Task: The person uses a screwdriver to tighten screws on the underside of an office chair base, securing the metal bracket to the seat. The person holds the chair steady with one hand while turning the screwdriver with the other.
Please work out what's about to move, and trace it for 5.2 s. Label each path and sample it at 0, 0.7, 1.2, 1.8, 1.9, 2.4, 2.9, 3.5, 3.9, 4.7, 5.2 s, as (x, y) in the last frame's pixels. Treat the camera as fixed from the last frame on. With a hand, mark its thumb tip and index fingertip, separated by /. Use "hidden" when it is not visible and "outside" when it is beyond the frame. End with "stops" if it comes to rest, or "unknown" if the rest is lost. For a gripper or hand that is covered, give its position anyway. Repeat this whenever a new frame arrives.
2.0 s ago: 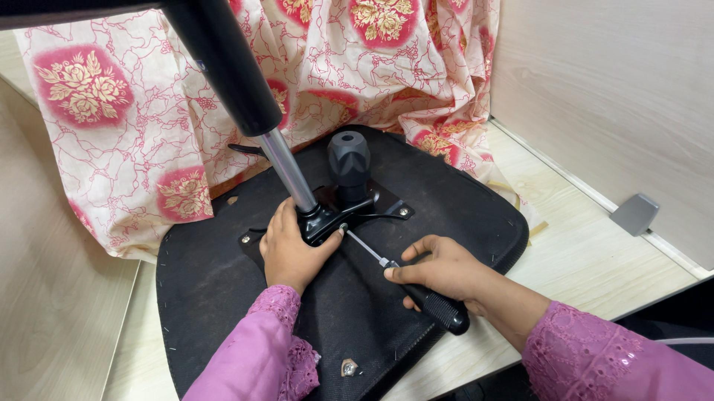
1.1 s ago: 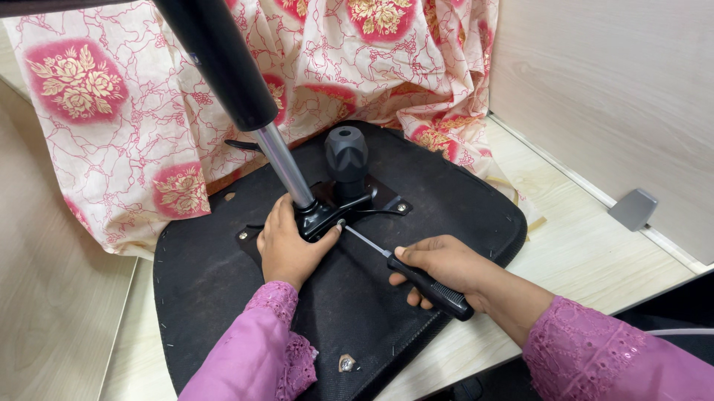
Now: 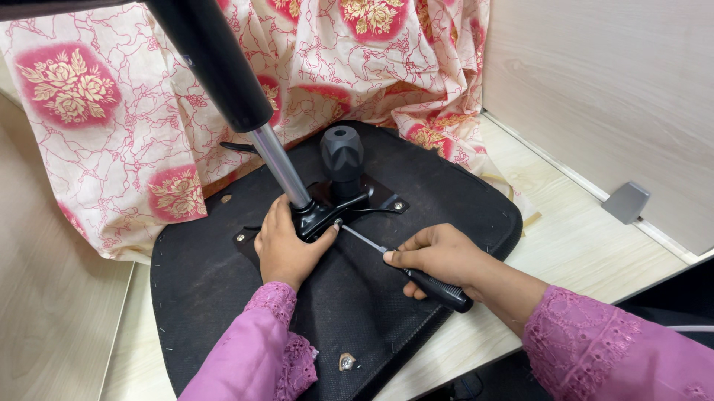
black-handled screwdriver: (408, 271) (402, 252) (400, 258) (402, 260) (402, 259) (402, 265) (404, 268) (404, 272) (398, 275) (403, 267) (404, 271)
right hand: (388, 258)/(401, 259) (390, 257)/(405, 241) (397, 275)/(403, 244) (381, 273)/(397, 243) (388, 269)/(400, 242) (378, 273)/(395, 238) (388, 243)/(389, 244) (389, 253)/(392, 252) (370, 276)/(381, 263) (383, 269)/(389, 262) (393, 247)/(392, 262)

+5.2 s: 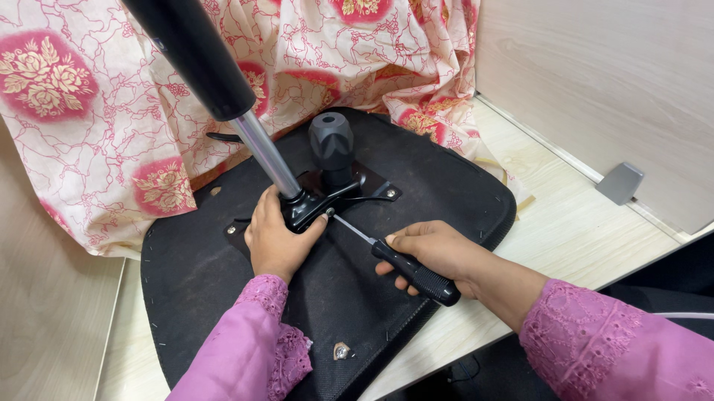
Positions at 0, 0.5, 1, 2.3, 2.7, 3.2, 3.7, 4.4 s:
right hand: (385, 236)/(385, 251) (386, 237)/(386, 247) (379, 251)/(393, 252) (378, 264)/(390, 240) (387, 240)/(391, 240) (381, 249)/(391, 241) (371, 261)/(391, 231) (373, 266)/(400, 232)

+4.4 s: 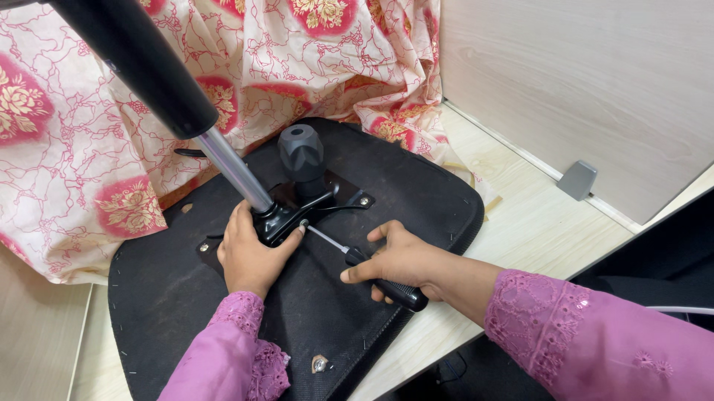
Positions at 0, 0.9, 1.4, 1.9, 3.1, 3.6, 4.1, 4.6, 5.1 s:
black-handled screwdriver: (368, 266) (366, 270) (370, 265) (371, 264) (368, 250) (367, 262) stops
right hand: (347, 276)/(374, 240) (347, 268)/(365, 257) (352, 274)/(365, 259) (360, 254)/(368, 268) (359, 256)/(370, 235) (351, 272)/(368, 240) (349, 256)/(368, 242) (359, 244)/(362, 246) (356, 270)/(370, 245)

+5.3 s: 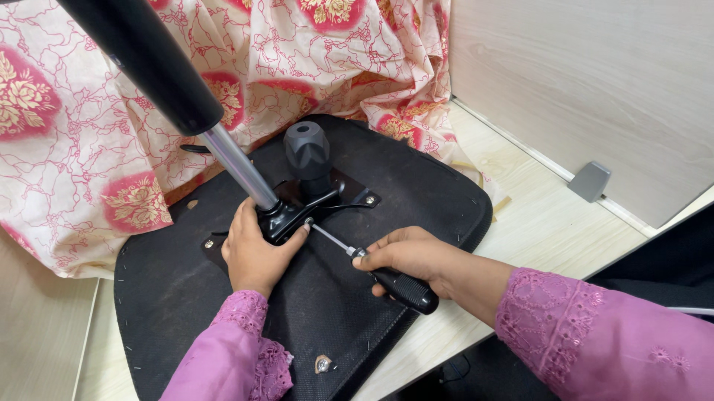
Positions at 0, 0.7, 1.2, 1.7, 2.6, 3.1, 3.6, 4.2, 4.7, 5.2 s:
black-handled screwdriver: (376, 270) (373, 271) (368, 272) (371, 264) (379, 262) (371, 242) (372, 249) (372, 263) stops
left hand: (306, 230)/(254, 196) (309, 231)/(255, 196) (308, 232)/(257, 197) (308, 230)/(255, 195) (342, 229)/(351, 225) (326, 223)/(340, 220) (326, 229)/(337, 221) (317, 228)/(331, 221) stops
right hand: (357, 263)/(367, 262) (362, 253)/(361, 276) (345, 264)/(358, 276) (351, 237)/(354, 269) (358, 239)/(372, 227) (371, 253)/(377, 227) (371, 263)/(374, 239) (369, 281)/(373, 245) (379, 284)/(376, 240) (380, 292)/(380, 252)

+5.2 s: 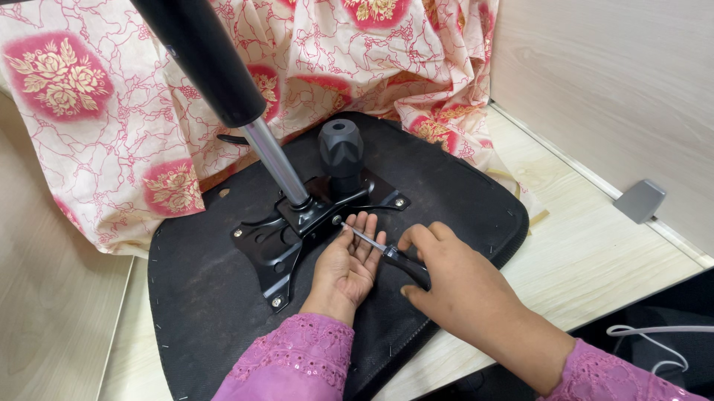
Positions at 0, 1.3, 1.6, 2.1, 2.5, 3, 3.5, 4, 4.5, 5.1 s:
black-handled screwdriver: (403, 262) (400, 250) (399, 244) (397, 242) (399, 250) (399, 241) (399, 254) (398, 243) (399, 246) (400, 256)
right hand: (406, 294)/(407, 253) (407, 274)/(410, 239) (410, 249)/(413, 238) (405, 251)/(411, 238) (415, 276)/(408, 235) (413, 282)/(413, 234) (402, 274)/(405, 246) (407, 249)/(407, 244) (404, 273)/(403, 233) (402, 283)/(404, 247)

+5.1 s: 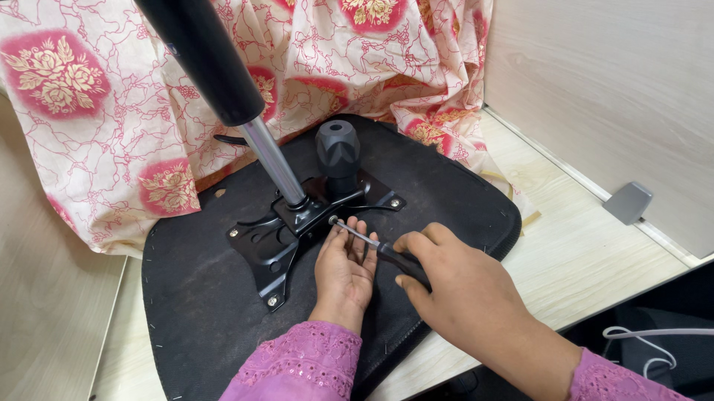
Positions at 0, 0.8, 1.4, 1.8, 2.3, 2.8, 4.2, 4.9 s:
black-handled screwdriver: (396, 257) (397, 250) (412, 213) (447, 134) (404, 132) (391, 132) (381, 130) (378, 131)
left hand: (342, 230)/(344, 218) (331, 226)/(340, 217) (356, 229)/(328, 218) (399, 228)/(397, 199) stops
right hand: (398, 284)/(400, 248) (409, 260)/(413, 251) (428, 218)/(441, 193) (459, 113)/(484, 44) (394, 117)/(395, 54) (368, 114)/(374, 61) (370, 77)/(352, 56) (349, 83)/(362, 72)

